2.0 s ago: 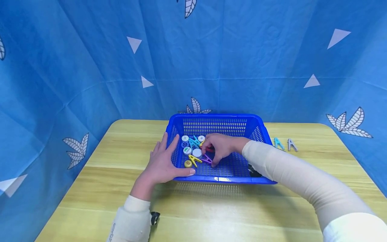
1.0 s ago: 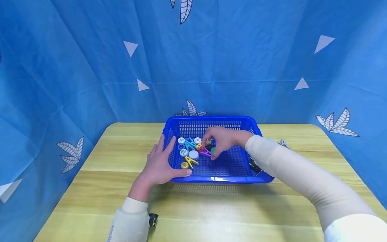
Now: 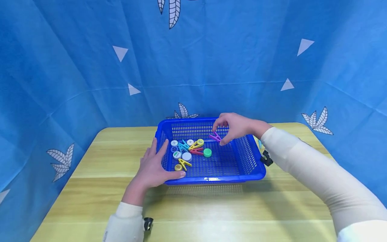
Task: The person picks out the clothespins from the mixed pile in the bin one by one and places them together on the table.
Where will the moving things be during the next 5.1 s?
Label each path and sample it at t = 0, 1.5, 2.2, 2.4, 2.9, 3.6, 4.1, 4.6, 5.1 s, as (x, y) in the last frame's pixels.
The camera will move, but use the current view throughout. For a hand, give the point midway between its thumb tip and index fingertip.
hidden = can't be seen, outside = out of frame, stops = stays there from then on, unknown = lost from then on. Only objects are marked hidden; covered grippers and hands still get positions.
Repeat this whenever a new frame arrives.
purple clothespin: (216, 137) (265, 135) (281, 137) (282, 138) stops
right hand: (217, 138) (267, 135) (282, 139) (283, 139) (285, 142) stops

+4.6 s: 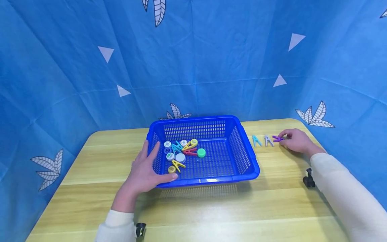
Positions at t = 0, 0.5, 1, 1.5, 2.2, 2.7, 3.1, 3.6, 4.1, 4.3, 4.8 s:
right hand: (279, 140) (279, 140) (280, 141) (283, 136) (279, 139) (279, 139) (279, 140) (276, 141) (276, 140) (276, 140) (278, 128)

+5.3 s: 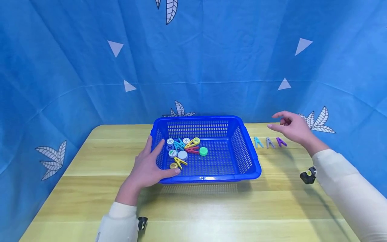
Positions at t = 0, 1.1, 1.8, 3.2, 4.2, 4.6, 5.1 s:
right hand: (270, 122) (235, 116) (221, 114) (204, 128) (200, 142) (200, 146) (198, 148)

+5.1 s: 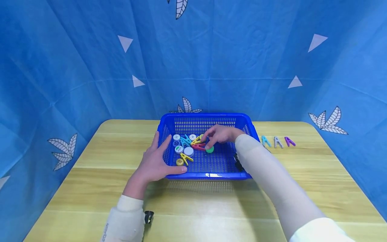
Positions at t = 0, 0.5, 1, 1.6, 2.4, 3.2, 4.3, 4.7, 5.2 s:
red clothespin: (198, 147) (198, 147) (199, 147) (198, 146) (200, 143) (211, 131) (231, 125) (242, 128) (256, 133)
right hand: (205, 145) (205, 146) (205, 148) (205, 147) (207, 145) (216, 134) (236, 129) (247, 132) (260, 137)

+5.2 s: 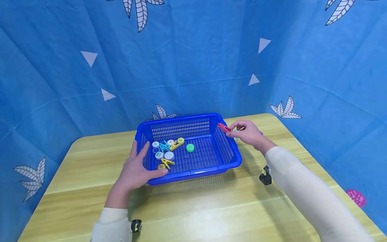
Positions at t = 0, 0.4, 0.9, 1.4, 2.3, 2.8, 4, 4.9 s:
red clothespin: (224, 128) (233, 129) (243, 141) (243, 143) stops
right hand: (229, 132) (236, 135) (245, 145) (245, 147) (245, 151) (245, 150) (244, 119) (215, 105)

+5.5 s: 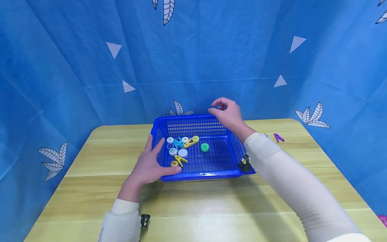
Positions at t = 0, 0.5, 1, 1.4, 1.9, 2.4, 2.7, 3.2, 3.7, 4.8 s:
right hand: (212, 108) (200, 110) (196, 116) (192, 126) (192, 134) (195, 142) stops

